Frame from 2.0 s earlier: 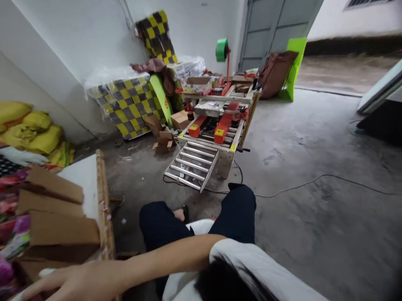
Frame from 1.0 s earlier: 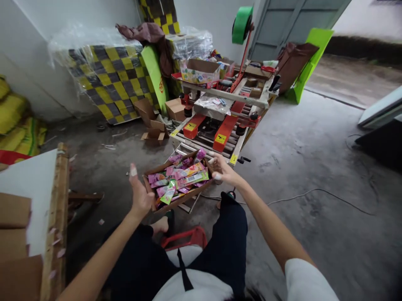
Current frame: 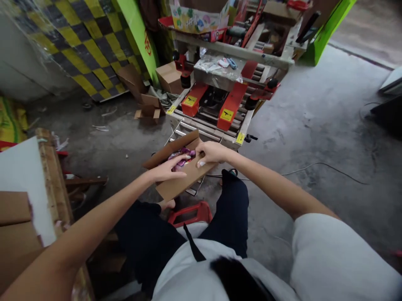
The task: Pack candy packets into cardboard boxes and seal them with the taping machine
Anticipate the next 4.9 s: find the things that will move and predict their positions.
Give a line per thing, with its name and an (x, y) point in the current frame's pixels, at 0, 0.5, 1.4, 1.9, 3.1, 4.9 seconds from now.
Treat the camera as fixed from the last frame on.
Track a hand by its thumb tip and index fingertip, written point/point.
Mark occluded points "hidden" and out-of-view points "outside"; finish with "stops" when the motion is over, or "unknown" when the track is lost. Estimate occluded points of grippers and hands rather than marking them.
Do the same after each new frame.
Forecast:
brown cardboard box of candy packets: (180, 166) (182, 165) (187, 170) (187, 173) hidden hidden
brown cardboard box of candy packets: (18, 255) (18, 255) (18, 255) (18, 255) (18, 255) (131, 204)
left hand: (187, 171)/(190, 158) (188, 167)/(174, 149) (186, 154)/(190, 145) (191, 164)/(191, 150) outside unknown
right hand: (196, 166)/(198, 158) (182, 165)/(184, 164) (186, 159)/(189, 148) (197, 147)/(198, 133) unknown

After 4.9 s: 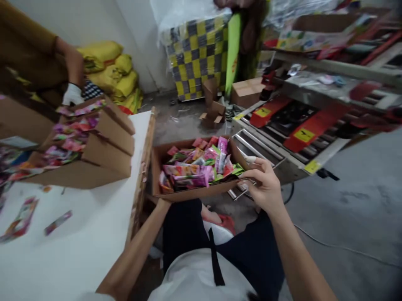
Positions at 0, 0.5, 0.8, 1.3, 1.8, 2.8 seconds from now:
brown cardboard box of candy packets: (196, 167) (238, 159) (236, 162) (232, 166) stops
right hand: (240, 178)/(239, 178) (279, 169)/(279, 149) (271, 169)/(264, 152) (266, 174)/(258, 160) (251, 165)/(254, 154) (243, 158)/(251, 143)

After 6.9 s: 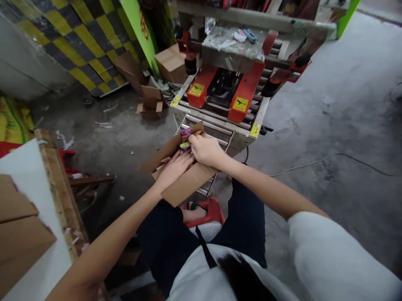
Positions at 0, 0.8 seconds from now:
brown cardboard box of candy packets: (182, 166) (205, 159)
left hand: (193, 168)/(198, 154) (215, 167)/(212, 150)
right hand: (195, 146)/(193, 142) (207, 149)/(205, 134)

